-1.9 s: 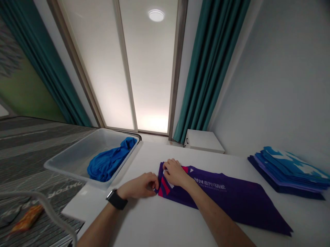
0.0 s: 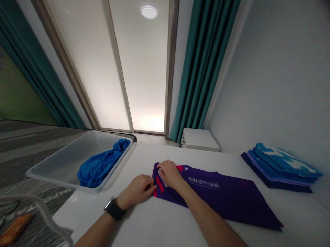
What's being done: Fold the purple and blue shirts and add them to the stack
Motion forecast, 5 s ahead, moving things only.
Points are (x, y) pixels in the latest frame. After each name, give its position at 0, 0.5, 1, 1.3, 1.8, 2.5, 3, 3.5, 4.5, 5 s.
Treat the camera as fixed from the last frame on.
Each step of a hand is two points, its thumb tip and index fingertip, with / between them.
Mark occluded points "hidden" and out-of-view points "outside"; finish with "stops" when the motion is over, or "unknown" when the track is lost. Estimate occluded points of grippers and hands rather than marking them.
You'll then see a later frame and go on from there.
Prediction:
purple shirt with pink and white print: (206, 191) (206, 191) (207, 192) (205, 191) (204, 190) (205, 191) (191, 187) (182, 185) (173, 183) (171, 183)
left hand: (156, 186)/(151, 192) (156, 187)/(150, 192) (165, 180)/(170, 170) (176, 181)/(176, 167) (165, 175)/(165, 165) (179, 189)/(181, 174) (164, 184)/(168, 171) (174, 184)/(177, 170) (205, 176)/(210, 175) (214, 183)/(214, 182)
right hand: (161, 170)/(158, 170) (172, 160)/(168, 158) (185, 164)/(183, 165) (184, 165)/(182, 166) (184, 165)/(181, 164) (184, 165)/(181, 164) (191, 169)/(185, 164) (202, 174)/(196, 169) (221, 171)/(214, 169) (228, 181)/(217, 175)

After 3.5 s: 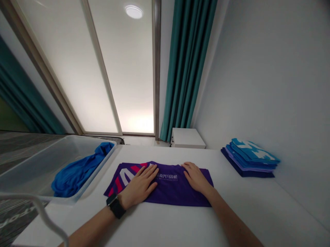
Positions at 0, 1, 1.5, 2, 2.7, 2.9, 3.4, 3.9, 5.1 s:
purple shirt with pink and white print: (166, 184) (157, 182) (155, 182) (155, 183) (153, 182) (153, 182) (153, 182) (154, 182) (159, 182)
left hand: (157, 184)/(161, 170) (186, 173)/(192, 171) (195, 179)/(195, 177) (193, 173)/(194, 173) (181, 166)/(187, 163) (181, 165)/(186, 163) (179, 165)/(184, 165) (179, 166)/(184, 165) (144, 162)/(145, 162)
right hand: (185, 171)/(180, 166) (201, 167)/(195, 165) (207, 175)/(198, 171) (202, 180)/(198, 176) (201, 181)/(201, 170) (202, 181)/(201, 170) (205, 178)/(203, 169) (207, 176)/(202, 170) (185, 187)/(185, 173)

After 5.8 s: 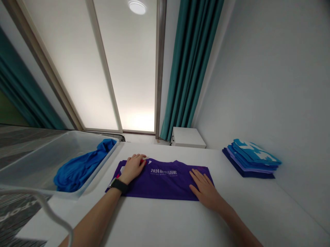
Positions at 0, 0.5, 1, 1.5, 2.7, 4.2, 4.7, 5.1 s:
left hand: (145, 160)/(146, 158) (144, 162)/(143, 163) (144, 162)/(144, 163) (142, 161)/(144, 161) (141, 164)/(146, 162) (137, 165)/(140, 164) (138, 163)/(137, 168) (140, 164)/(136, 168)
right hand: (191, 185)/(190, 173) (185, 166)/(184, 164) (187, 167)/(185, 166) (188, 167)/(185, 166) (189, 169)/(183, 167) (193, 171)/(188, 169) (193, 171)/(193, 173) (190, 168)/(189, 166)

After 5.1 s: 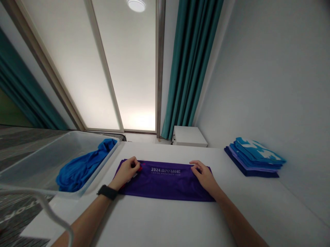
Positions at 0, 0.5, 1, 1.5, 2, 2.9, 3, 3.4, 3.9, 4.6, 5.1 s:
left hand: (141, 164)/(137, 168) (151, 160)/(150, 162) (157, 160)/(154, 164) (155, 159)/(151, 163) (148, 157)/(145, 159) (160, 167)/(163, 161) (169, 177)/(171, 165) (167, 178)/(166, 165) (146, 171)/(146, 160) (146, 171)/(146, 160) (143, 169)/(144, 159)
right hand: (191, 167)/(190, 165) (182, 163)/(181, 167) (176, 164)/(176, 165) (177, 162)/(177, 162) (186, 159)/(188, 161) (183, 164)/(181, 161) (177, 172)/(174, 163) (172, 177)/(172, 165) (174, 178)/(175, 165) (188, 176)/(187, 165) (199, 169)/(196, 162)

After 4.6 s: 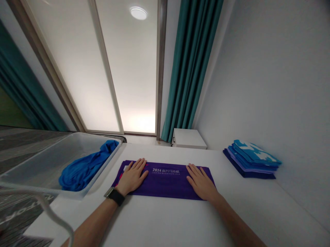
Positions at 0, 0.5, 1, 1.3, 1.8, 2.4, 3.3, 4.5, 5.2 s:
left hand: (147, 172)/(147, 161) (144, 170)/(145, 160) (162, 181)/(162, 168) (155, 178)/(156, 166) (145, 174)/(146, 163) (137, 169)/(138, 160) (150, 180)/(154, 167) (152, 204)/(164, 186) (161, 199)/(169, 182)
right hand: (187, 177)/(187, 167) (199, 170)/(196, 163) (178, 179)/(180, 167) (181, 178)/(181, 166) (187, 176)/(186, 165) (187, 176)/(187, 165) (184, 172)/(183, 162) (176, 163)/(182, 155) (170, 161)/(176, 154)

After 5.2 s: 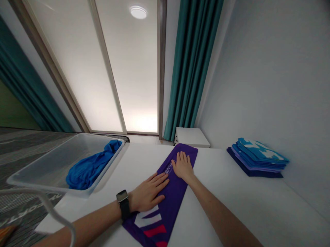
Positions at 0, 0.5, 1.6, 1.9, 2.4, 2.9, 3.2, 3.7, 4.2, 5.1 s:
left hand: (164, 198)/(173, 181) (177, 205)/(177, 183) (162, 167)/(166, 162) (163, 169)/(166, 160) (163, 175)/(166, 164) (161, 180)/(164, 168) (163, 186)/(166, 166) (163, 190)/(166, 168) (163, 189)/(166, 169) (166, 190)/(169, 172)
right hand: (173, 160)/(179, 153) (166, 158)/(168, 150) (159, 194)/(157, 176) (158, 210)/(156, 186) (164, 199)/(162, 181) (170, 192)/(167, 179) (177, 183)/(173, 173) (177, 181)/(173, 172) (177, 182)/(172, 173) (168, 190)/(169, 173)

